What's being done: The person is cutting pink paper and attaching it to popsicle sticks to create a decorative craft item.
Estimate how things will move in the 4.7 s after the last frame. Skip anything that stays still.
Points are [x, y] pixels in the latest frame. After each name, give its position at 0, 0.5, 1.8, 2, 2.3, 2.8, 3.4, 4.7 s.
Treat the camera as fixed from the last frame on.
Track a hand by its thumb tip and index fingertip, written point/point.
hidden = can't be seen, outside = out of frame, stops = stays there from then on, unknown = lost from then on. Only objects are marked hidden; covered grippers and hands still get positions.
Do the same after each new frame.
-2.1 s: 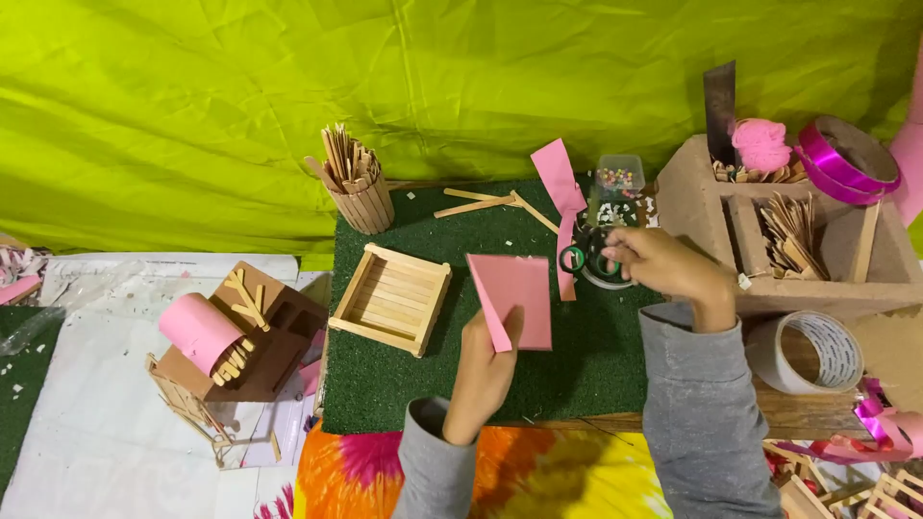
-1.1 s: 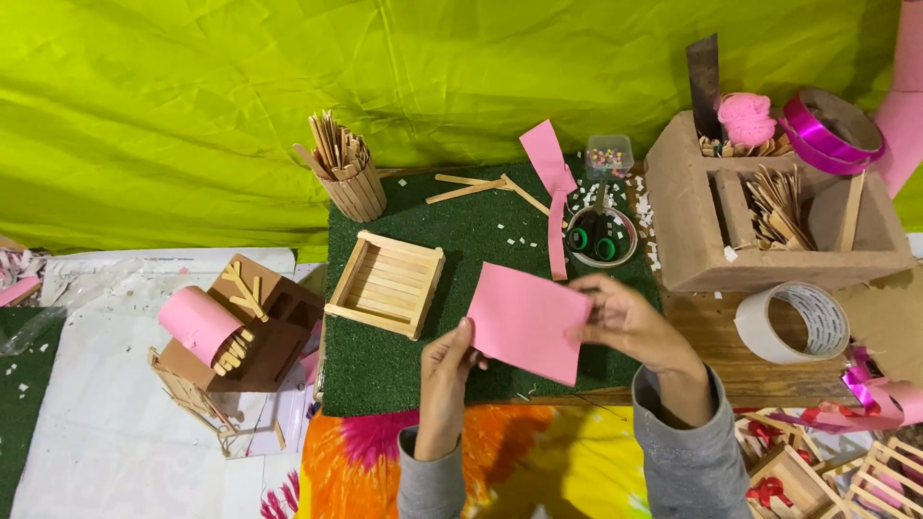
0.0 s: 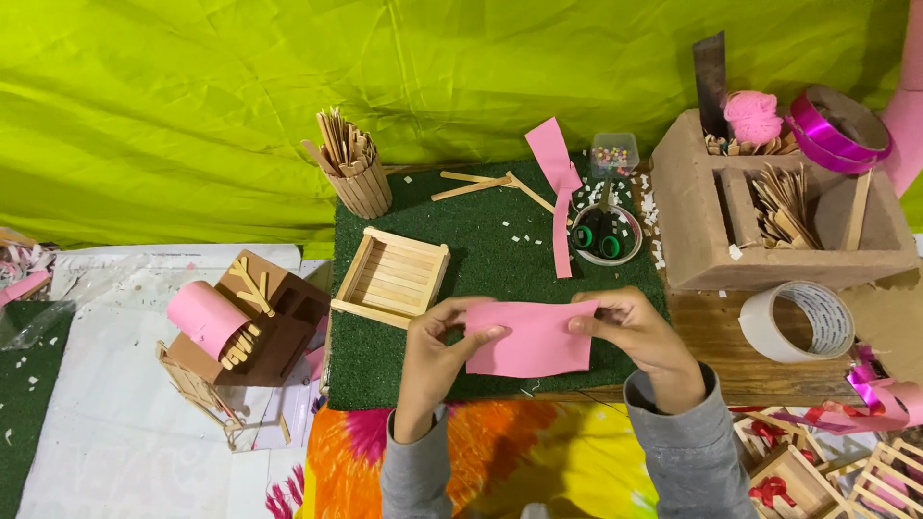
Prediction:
pink paper sheet: [529, 339] [532, 345] [530, 278] stops
bunch of popsicle sticks: [782, 206] [782, 206] [782, 206] [782, 206] [782, 206] [782, 206] [793, 192] [878, 134]
left hand: [504, 332]/[496, 303] [482, 309]/[498, 309] [528, 351]/[518, 331] [615, 319]/[565, 316] [683, 244]/[671, 231] [776, 171]/[808, 147] [779, 181]/[795, 150] [813, 192]/[812, 120]
right hand: [569, 325]/[564, 328] [574, 316]/[572, 321] [588, 304]/[576, 277] [661, 288]/[635, 258] [862, 229]/[860, 206] [818, 222]/[835, 177] [813, 211]/[817, 171] [870, 149]/[872, 140]

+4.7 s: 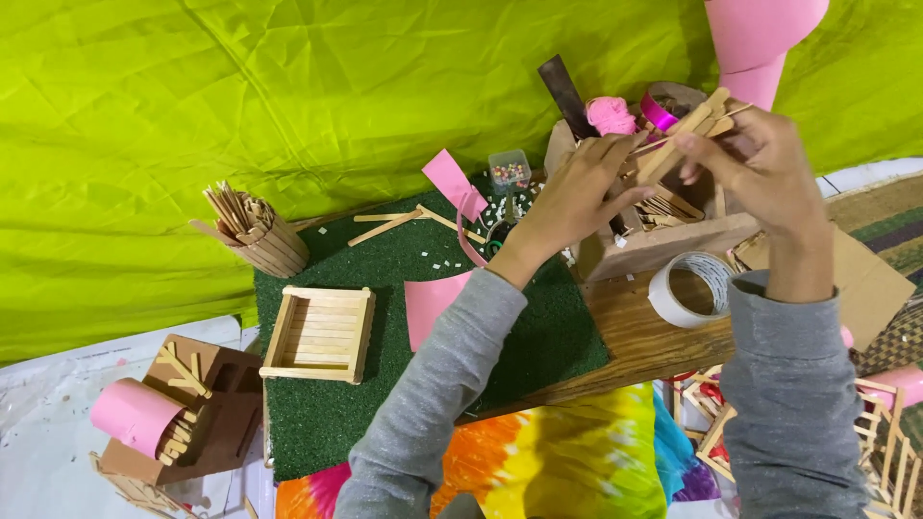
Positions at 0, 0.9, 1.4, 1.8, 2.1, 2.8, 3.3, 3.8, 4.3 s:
bunch of popsicle sticks: [684, 137] [359, 242] [348, 259] [338, 257] [318, 272] stops
single popsicle stick: hidden hidden hidden hidden [379, 230] [395, 261] [459, 379] [449, 357] [447, 367]
left hand: [653, 192]/[639, 130] [362, 255]/[359, 238] [345, 255]/[352, 245] [342, 243]/[337, 242] [344, 236]/[333, 247] [342, 289]/[351, 285] [409, 409]/[414, 396] [399, 372]/[408, 373] [408, 383]/[412, 377]
right hand: [686, 149]/[686, 141] [402, 244]/[393, 233] [410, 242]/[402, 235] [411, 228]/[403, 227] [409, 224]/[398, 225] [436, 252]/[428, 249] [495, 376]/[481, 368] [478, 352]/[468, 347] [500, 275]/[515, 260]

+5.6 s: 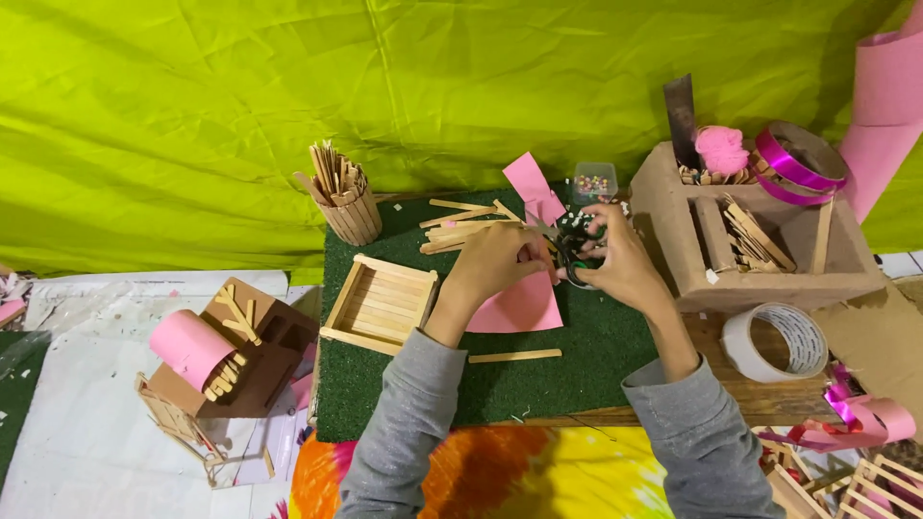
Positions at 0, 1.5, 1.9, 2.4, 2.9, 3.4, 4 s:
green and black scissors: [565, 242] [515, 204] [495, 205] [528, 197] [513, 221] [513, 232] [513, 239]
thin white tape roll: [580, 259] [522, 226] [518, 225] [514, 263] [494, 275] stops
left hand: [541, 273]/[536, 263] [549, 267]/[518, 184] [534, 262]/[507, 190] [523, 299]/[512, 235] [511, 307]/[486, 251] [502, 306]/[489, 245] [505, 313]/[482, 256]
right hand: [579, 268]/[588, 211] [539, 249]/[547, 188] [524, 250]/[547, 196] [522, 258]/[533, 212] [510, 283]/[513, 231] [505, 295]/[506, 240] [504, 300]/[499, 250]

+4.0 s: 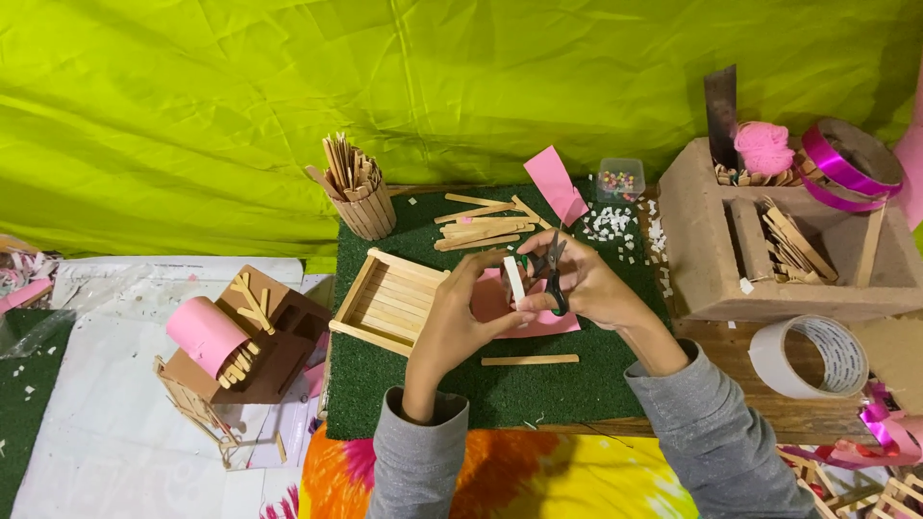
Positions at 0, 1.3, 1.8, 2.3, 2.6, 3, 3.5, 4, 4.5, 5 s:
green and black scissors: [552, 264] [576, 279] [570, 288] stops
thin white tape roll: [513, 283] [512, 302] [513, 308] stops
left hand: [528, 320]/[506, 258] [522, 337]/[515, 273] [525, 341]/[518, 276] stops
right hand: [526, 306]/[523, 252] [597, 323]/[607, 279] [600, 317]/[598, 295] [593, 314]/[599, 292] [594, 318]/[601, 294] [594, 320]/[601, 296] [593, 319]/[601, 297] [591, 319]/[599, 295] [592, 323]/[599, 299] [609, 306]/[605, 302]

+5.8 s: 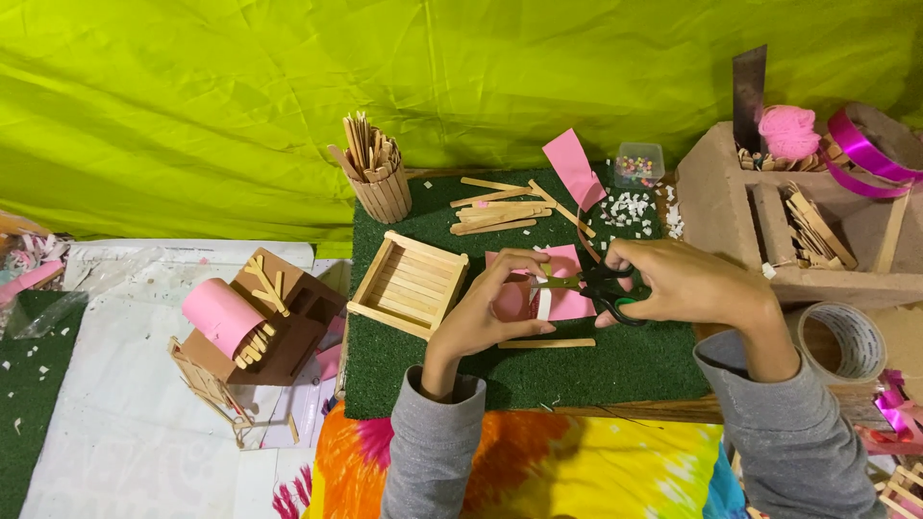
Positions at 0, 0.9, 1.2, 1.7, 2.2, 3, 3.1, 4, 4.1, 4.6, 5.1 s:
green and black scissors: [586, 284] [579, 282] [591, 274] [596, 276] [600, 286] [594, 273] [593, 273] [592, 277] [596, 276] [604, 289] [626, 324]
thin white tape roll: [542, 298] [546, 301] [548, 301] [550, 311] [553, 319] [559, 306] [555, 303] [555, 310] [555, 317] [554, 322] [557, 329]
left hand: [549, 333]/[545, 271] [551, 336]/[540, 288] [554, 332]/[544, 271] [539, 282]/[542, 256] [556, 283]/[553, 280] [542, 292]/[539, 292] [536, 289]/[535, 290] [551, 298]/[544, 281] [552, 298]/[543, 280] [564, 311]/[555, 284] [576, 325]/[568, 297]
right hand: [614, 323]/[621, 274] [630, 315]/[617, 260] [622, 315]/[616, 255] [629, 316]/[626, 257] [625, 327]/[624, 261] [600, 323]/[625, 252] [600, 316]/[623, 251] [565, 308]/[584, 264] [566, 309]/[583, 267] [580, 333]/[584, 284] [645, 378]/[664, 342]

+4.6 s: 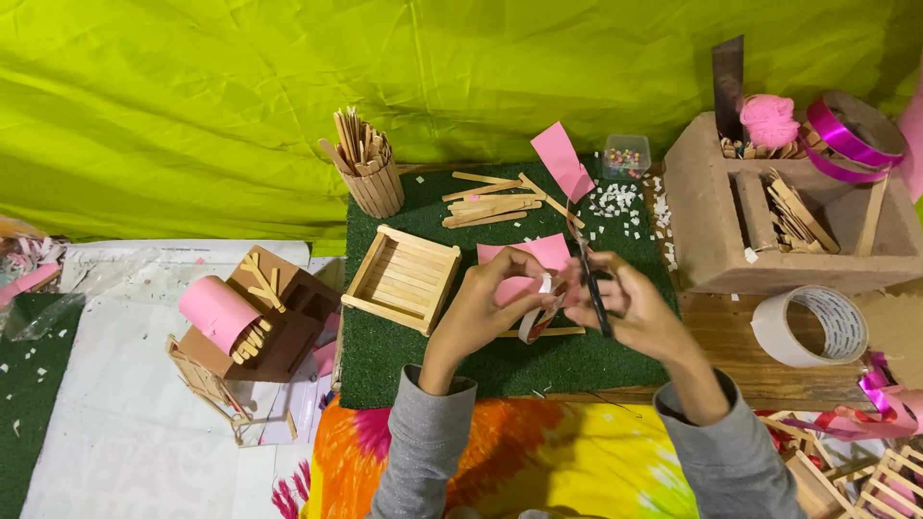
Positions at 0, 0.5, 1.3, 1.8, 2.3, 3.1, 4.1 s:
green and black scissors: [588, 275] [611, 310] [605, 303] [604, 270] [568, 247] [555, 246] [562, 240]
thin white tape roll: [539, 308] [542, 314] [544, 314] [539, 300] [544, 297] [554, 287] [575, 266]
left hand: [549, 298]/[539, 271] [560, 311]/[551, 283] [564, 320]/[560, 287] [550, 294]/[539, 258] [535, 286]/[524, 261] [532, 259]/[518, 194] [527, 256]/[529, 250]
right hand: [565, 319]/[569, 272] [630, 362]/[649, 327] [631, 356]/[649, 324] [611, 317]/[638, 256] [556, 273]/[569, 232] [564, 253]/[568, 223] [601, 243]/[586, 209]

